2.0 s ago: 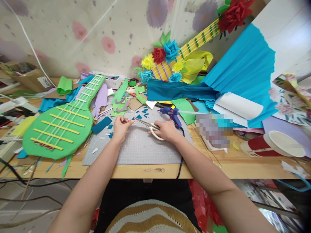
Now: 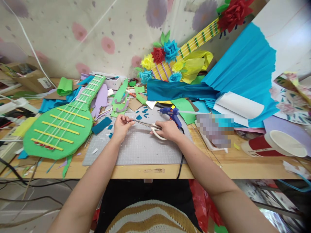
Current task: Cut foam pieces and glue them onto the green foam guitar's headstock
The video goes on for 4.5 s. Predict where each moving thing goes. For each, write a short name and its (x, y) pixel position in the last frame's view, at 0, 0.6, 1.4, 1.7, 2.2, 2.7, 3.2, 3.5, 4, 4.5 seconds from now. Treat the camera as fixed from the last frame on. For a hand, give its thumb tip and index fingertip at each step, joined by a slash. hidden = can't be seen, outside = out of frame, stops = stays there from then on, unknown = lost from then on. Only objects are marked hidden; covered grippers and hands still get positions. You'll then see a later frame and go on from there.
tiny blue cutout: (135, 120) (135, 120) (135, 119) (135, 119) (135, 119) (135, 120) (133, 120) (128, 121) (136, 122) hidden
left hand: (135, 122)/(124, 120) (135, 122)/(124, 120) (135, 122)/(124, 120) (134, 122)/(124, 120) (134, 120)/(124, 119) (134, 121)/(124, 120) (133, 121)/(122, 120) (130, 121)/(121, 118) (136, 125)/(131, 119) (138, 114)/(134, 115)
right hand: (151, 131)/(158, 129) (152, 131)/(158, 129) (153, 130)/(158, 129) (153, 130)/(159, 128) (152, 130)/(159, 129) (153, 130)/(159, 129) (154, 129)/(159, 128) (156, 130)/(156, 127) (142, 121)/(138, 121) (151, 118)/(149, 118)

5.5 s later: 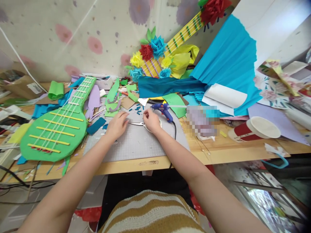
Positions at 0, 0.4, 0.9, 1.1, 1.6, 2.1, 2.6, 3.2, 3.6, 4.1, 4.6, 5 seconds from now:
green foam piece with gray patches: (113, 107) (113, 107) (113, 107) (113, 107) (113, 107) (113, 107) (113, 107) (112, 103) (115, 101) (133, 115) (133, 116) (131, 114)
left hand: (128, 121)/(129, 115) (114, 127)/(117, 123) (118, 128)/(122, 121) (117, 125)/(121, 119) (115, 128)/(116, 121) (120, 128)/(124, 123) (108, 101)/(103, 101) (114, 111)/(106, 93) (115, 111)/(113, 96) (136, 123)/(129, 113) (139, 122)/(125, 105) (139, 121)/(126, 107)
right hand: (145, 116)/(143, 115) (145, 116)/(143, 115) (145, 116)/(143, 115) (144, 116)/(142, 115) (145, 116)/(144, 115) (145, 115)/(145, 115) (146, 113)/(145, 115) (145, 115)/(143, 116) (144, 116)/(142, 114) (147, 114)/(144, 111) (138, 115)/(138, 112) (138, 112)/(138, 110)

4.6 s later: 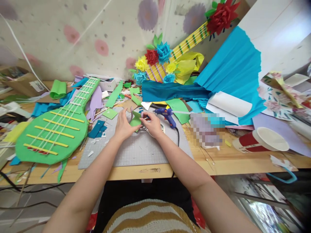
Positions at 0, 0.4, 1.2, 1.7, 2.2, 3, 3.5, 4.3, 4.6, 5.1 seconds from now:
left hand: (141, 126)/(128, 108) (141, 124)/(129, 109) (137, 123)/(127, 113) (136, 121)/(127, 115) (136, 122)/(128, 114) (137, 121)/(136, 121) (137, 120)/(136, 121) (137, 120)/(137, 121) stops
right hand: (141, 118)/(141, 116) (141, 115)/(141, 114) (141, 121)/(140, 121) (141, 122)/(138, 122) (140, 122)/(139, 122) (141, 121)/(140, 121) (141, 120)/(139, 120) (141, 121)/(139, 122) stops

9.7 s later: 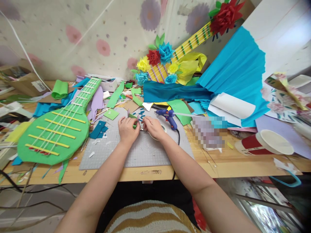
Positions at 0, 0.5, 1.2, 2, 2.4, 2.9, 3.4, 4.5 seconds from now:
green foam piece with gray patches: (133, 118) (130, 118) (123, 115) (129, 117) (129, 117) (129, 117) (130, 117) (131, 117)
tiny blue cutout: hidden hidden (142, 113) (137, 120) stops
left hand: (138, 122)/(138, 123) (136, 122)/(135, 123) (127, 118)/(127, 117) (134, 121)/(135, 121) stops
right hand: (144, 120)/(142, 124) (144, 119)/(143, 120) (144, 117)/(142, 115) (138, 123)/(137, 124) stops

